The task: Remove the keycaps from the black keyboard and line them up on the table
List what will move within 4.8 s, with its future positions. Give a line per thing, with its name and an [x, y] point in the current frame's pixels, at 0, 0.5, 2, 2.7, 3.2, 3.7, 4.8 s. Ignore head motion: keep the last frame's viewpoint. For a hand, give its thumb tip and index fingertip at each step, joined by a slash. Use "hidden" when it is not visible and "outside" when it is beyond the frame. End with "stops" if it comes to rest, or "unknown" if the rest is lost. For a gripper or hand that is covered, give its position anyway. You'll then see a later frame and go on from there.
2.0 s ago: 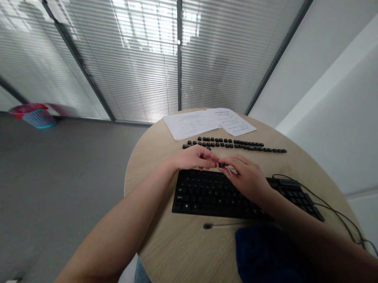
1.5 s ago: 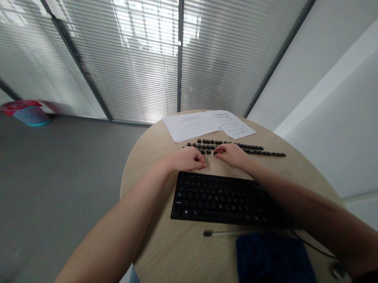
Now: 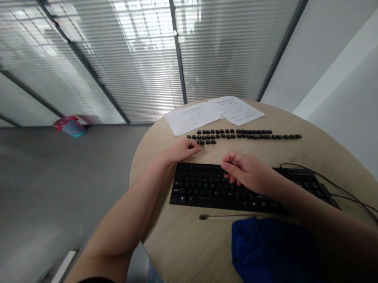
wire keycap puller with black handle: [230, 167] [228, 169] [230, 167] [229, 169] [227, 171] [226, 173] [236, 164]
left hand: [202, 150]/[194, 155] [208, 163]/[201, 164] [207, 167]/[201, 166] [205, 173]/[202, 170] stops
right hand: [219, 166]/[223, 171] [218, 169]/[223, 177] [222, 171]/[225, 177] [221, 174]/[225, 179] [217, 176]/[222, 180] [217, 179]/[221, 182] [233, 158]/[234, 168]

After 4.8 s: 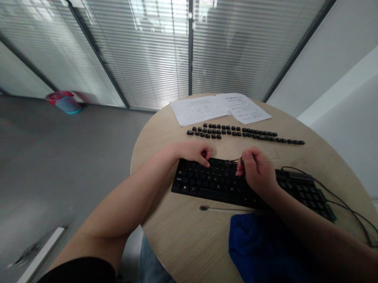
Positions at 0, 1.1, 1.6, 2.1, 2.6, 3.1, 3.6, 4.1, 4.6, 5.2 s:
wire keycap puller with black handle: [242, 160] [238, 164] [238, 163] [243, 166] [236, 164] [247, 144] [245, 150] [244, 158] [242, 168] [244, 166]
black keycap: [227, 163] [220, 153] [220, 145] [218, 146] [221, 157] [235, 142] [224, 137] stops
left hand: [208, 167]/[205, 162] [220, 160]/[223, 157] [220, 153]/[221, 149] [217, 153]/[222, 149] [220, 163]/[224, 164] [216, 148]/[216, 152] [210, 154]/[209, 157] [209, 148]/[208, 152] [210, 152]/[208, 155] [210, 163]/[211, 160]
right hand: [240, 154]/[239, 164] [240, 169]/[233, 168] [238, 170]/[230, 168] [241, 167]/[228, 161] [225, 162]/[218, 153] [234, 144]/[232, 142] [224, 139]/[222, 138] [233, 127]/[230, 132] [238, 157]/[240, 170] [237, 166]/[238, 172]

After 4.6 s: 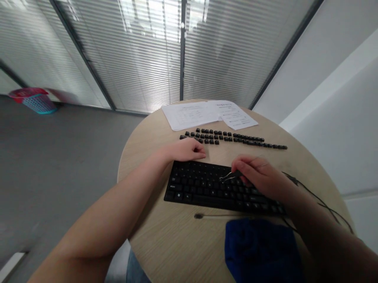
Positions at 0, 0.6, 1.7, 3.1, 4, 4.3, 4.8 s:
wire keycap puller with black handle: [237, 173] [238, 171] [231, 173] [233, 174] [233, 176] [232, 181] [234, 175]
left hand: [204, 157]/[201, 161] [205, 169]/[205, 165] [203, 169]/[206, 166] [203, 169]/[204, 167] [203, 170]/[205, 167] [203, 170]/[205, 167] [208, 172]/[213, 168]
right hand: [233, 163]/[234, 175] [231, 171]/[232, 177] [223, 175]/[229, 183] [227, 174]/[229, 182] [226, 174]/[227, 182] [224, 180]/[224, 187] [227, 174]/[228, 182]

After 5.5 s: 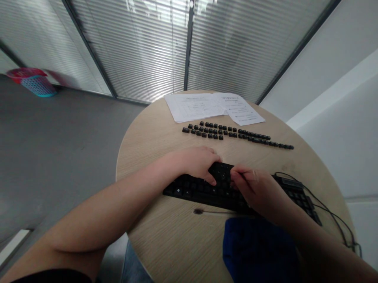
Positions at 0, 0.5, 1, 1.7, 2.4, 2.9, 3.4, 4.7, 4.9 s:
wire keycap puller with black handle: [240, 176] [238, 178] [239, 175] [239, 177] [235, 170] [231, 170] [237, 172] hidden hidden
left hand: [215, 185]/[220, 166] [215, 185]/[219, 166] [215, 185]/[220, 167] [215, 185]/[221, 167] [215, 184]/[219, 166] [214, 183]/[218, 166] [214, 184]/[220, 165] [214, 169]/[216, 163] [212, 169]/[215, 163]
right hand: [231, 172]/[231, 183] [231, 175]/[232, 186] [232, 171]/[234, 184] [231, 181]/[229, 183] [225, 173]/[226, 178] [223, 173]/[224, 178] [227, 171]/[228, 180] [255, 136]/[248, 136] [244, 132]/[239, 132]

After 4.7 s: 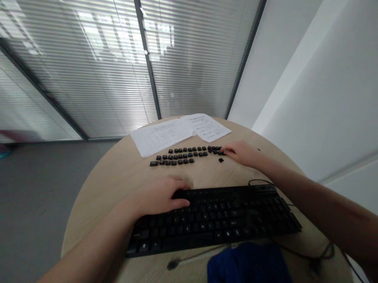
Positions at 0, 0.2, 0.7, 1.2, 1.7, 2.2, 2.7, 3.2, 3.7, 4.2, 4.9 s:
wire keycap puller with black handle: hidden hidden hidden [232, 155] [229, 160] [217, 172] [210, 176] [208, 180] hidden hidden hidden
black keycap: [221, 160] [221, 160] [221, 160] [221, 160] [220, 161] [198, 175] [195, 173] [193, 179] [203, 163] [200, 161] [199, 162]
left hand: [188, 203]/[191, 194] [186, 204]/[191, 194] [183, 207]/[191, 195] [184, 205]/[191, 194] [185, 191]/[187, 185] [189, 180]/[192, 173] [192, 177]/[195, 172] [192, 179]/[195, 177] [176, 188]/[172, 196] [174, 192]/[174, 197] [173, 192]/[173, 196]
right hand: [224, 152]/[219, 153] [215, 150]/[211, 151] [213, 154]/[212, 155] [226, 157]/[222, 156] [221, 164]/[218, 162] [200, 181]/[201, 174] [193, 178]/[196, 176] [192, 182]/[189, 177] [203, 166]/[202, 164] [202, 164]/[198, 160] [201, 163]/[197, 161]

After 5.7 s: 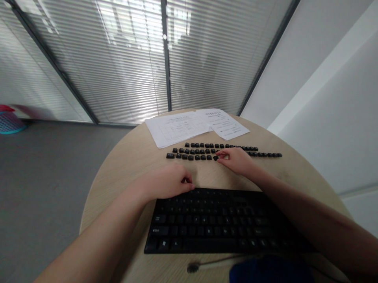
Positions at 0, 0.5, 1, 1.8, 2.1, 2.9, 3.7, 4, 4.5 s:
wire keycap puller with black handle: hidden hidden hidden hidden hidden [257, 202] [252, 214] [250, 218] [245, 220]
left hand: [192, 186]/[190, 192] [192, 187]/[190, 192] [192, 187]/[190, 192] [192, 187]/[191, 193] [193, 186]/[190, 191] [199, 187]/[193, 190] [202, 200]/[201, 193] stops
right hand: [219, 159]/[215, 155] [216, 158]/[215, 155] [217, 159]/[213, 155] [217, 158]/[215, 154] [236, 136]/[230, 141] [252, 199]/[247, 204] [246, 216]/[244, 220] [240, 220]/[243, 225] [236, 221]/[238, 226]

